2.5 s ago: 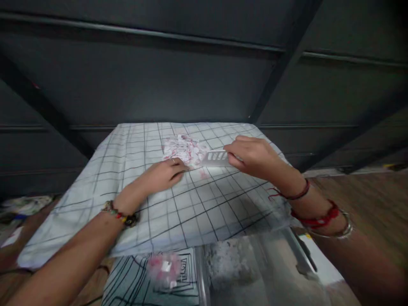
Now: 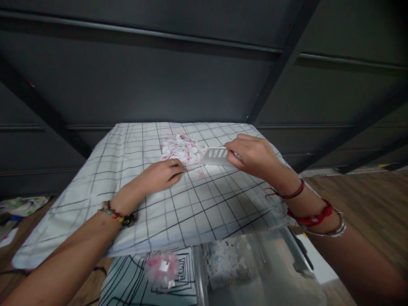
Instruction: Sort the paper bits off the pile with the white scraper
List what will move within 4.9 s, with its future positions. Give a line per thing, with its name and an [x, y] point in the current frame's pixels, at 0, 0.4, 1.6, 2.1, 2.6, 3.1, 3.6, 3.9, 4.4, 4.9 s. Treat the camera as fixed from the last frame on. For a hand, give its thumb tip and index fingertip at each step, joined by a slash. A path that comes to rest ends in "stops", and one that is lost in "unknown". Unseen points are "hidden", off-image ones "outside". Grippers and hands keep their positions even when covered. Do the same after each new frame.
white slotted scraper: [215, 156] [214, 155] [212, 161] [208, 159] [214, 156] [218, 156] [213, 155] [214, 158] [225, 161] [218, 157]
right hand: [232, 151]/[229, 155] [231, 150]/[228, 155] [229, 155]/[227, 161] [225, 155]/[223, 161] [230, 152]/[227, 157] [235, 152]/[231, 157] [229, 151]/[227, 156] [231, 153]/[228, 159] [240, 156]/[240, 162] [235, 153]/[232, 158]

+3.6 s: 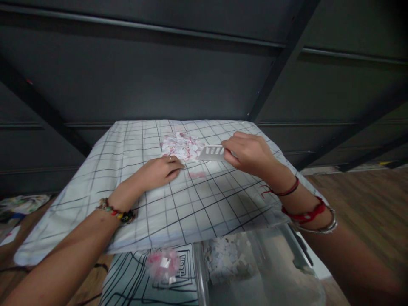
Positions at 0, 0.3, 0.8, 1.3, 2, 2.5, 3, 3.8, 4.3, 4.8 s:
white slotted scraper: [212, 153] [214, 156] [225, 159] [218, 154] [215, 155] [226, 162] [213, 153] [219, 155] [228, 154] [224, 154]
right hand: [228, 148]/[226, 153] [231, 151]/[228, 157] [240, 154]/[239, 160] [235, 151]/[232, 155] [231, 153]/[231, 158] [242, 158]/[243, 164] [229, 150]/[230, 155] [235, 149]/[235, 156] [241, 148]/[240, 152] [240, 150]/[235, 154]

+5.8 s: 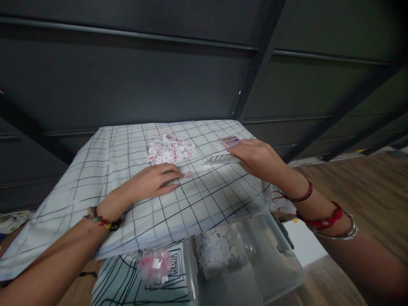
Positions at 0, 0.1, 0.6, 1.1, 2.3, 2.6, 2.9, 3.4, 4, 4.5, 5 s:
white slotted scraper: [217, 160] [223, 165] [221, 152] [218, 162] [255, 217] [226, 170] [198, 162] [179, 171] [200, 177] [188, 183] [146, 195]
left hand: [177, 185]/[183, 179] [180, 190]/[187, 183] [184, 198]/[190, 189] [185, 197]/[190, 190] [189, 215]/[193, 200] [174, 180]/[178, 171] [165, 189]/[170, 173] [161, 199]/[167, 175] [134, 230]/[149, 201] [122, 241]/[138, 209] [117, 240]/[131, 206]
right hand: [240, 155]/[230, 159] [250, 161]/[239, 166] [239, 149]/[228, 149] [238, 155]/[226, 158] [292, 216]/[273, 219] [252, 168]/[239, 169] [220, 159]/[210, 162] [202, 166]/[193, 172] [218, 173]/[213, 177] [208, 182]/[202, 182] [172, 186]/[165, 192]

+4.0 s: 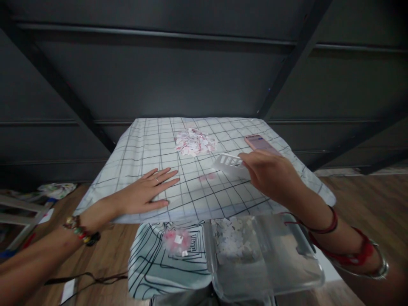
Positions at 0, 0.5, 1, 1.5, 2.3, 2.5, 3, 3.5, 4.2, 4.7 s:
white slotted scraper: [229, 165] [219, 168] [185, 173] [214, 168] [170, 226] [181, 215] [229, 144] [226, 134] [212, 134] [216, 137]
left hand: [167, 203]/[180, 181] [158, 209]/[171, 187] [155, 208]/[165, 183] [155, 209]/[165, 183] [154, 217]/[164, 184] [154, 217]/[165, 184] [170, 192]/[181, 173] [199, 187]/[212, 174] [197, 189]/[211, 171] [198, 186]/[210, 170]
right hand: [248, 162]/[241, 166] [239, 168]/[232, 168] [208, 167]/[200, 173] [234, 163]/[226, 168] [208, 224]/[189, 220] [215, 216]/[196, 211] [242, 137]/[236, 135] [239, 125]/[233, 124] [222, 133]/[217, 132] [227, 132]/[223, 132]

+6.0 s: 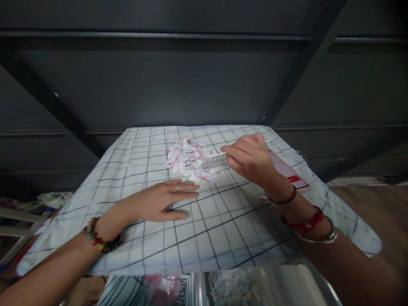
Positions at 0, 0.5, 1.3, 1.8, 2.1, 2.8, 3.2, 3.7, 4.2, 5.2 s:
white slotted scraper: [214, 160] [227, 162] [231, 157] [232, 162] [232, 167] [221, 163] [220, 172] [218, 176] [210, 172] [211, 179]
small bunch of white paper bits: hidden hidden hidden hidden hidden [204, 183] [206, 192] [210, 194] [216, 196] [216, 196]
left hand: [186, 219]/[201, 198] [186, 216]/[199, 199] [186, 217]/[199, 200] [186, 216]/[198, 199] [187, 216]/[199, 200] [187, 216]/[199, 200] [187, 215]/[201, 199] [187, 216]/[199, 199] [185, 209]/[194, 200] [181, 204]/[189, 199]
right hand: [228, 153]/[221, 154] [242, 147]/[237, 153] [246, 145]/[239, 147] [246, 148]/[239, 152] [247, 151]/[241, 157] [236, 156]/[230, 157] [238, 159]/[232, 161] [237, 164]/[231, 167] [225, 165]/[217, 166] [230, 171]/[217, 169]

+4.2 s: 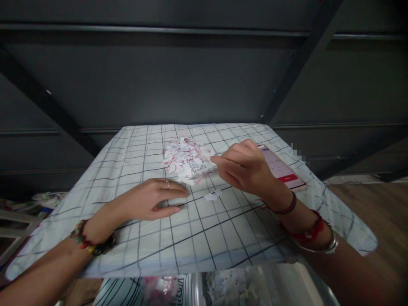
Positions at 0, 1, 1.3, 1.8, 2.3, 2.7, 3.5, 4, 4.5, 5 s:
white slotted scraper: [207, 171] [207, 179] [211, 183] [211, 181] [208, 181] [215, 180] [217, 180] [219, 179] [223, 176] [224, 176]
left hand: [181, 210]/[190, 199] [177, 204]/[185, 199] [179, 204]/[186, 198] [179, 205]/[188, 198] [179, 206]/[188, 200] [180, 207]/[188, 200] [181, 209]/[190, 200] [183, 213]/[193, 203] [187, 216]/[200, 197] [184, 209]/[192, 197]
right hand: [221, 164]/[213, 165] [227, 170]/[213, 168] [228, 170]/[219, 172] [230, 168]/[222, 170] [226, 172]/[218, 173] [234, 167]/[225, 171] [237, 165]/[229, 169] [235, 166]/[227, 169] [243, 162]/[238, 166] [241, 162]/[237, 168]

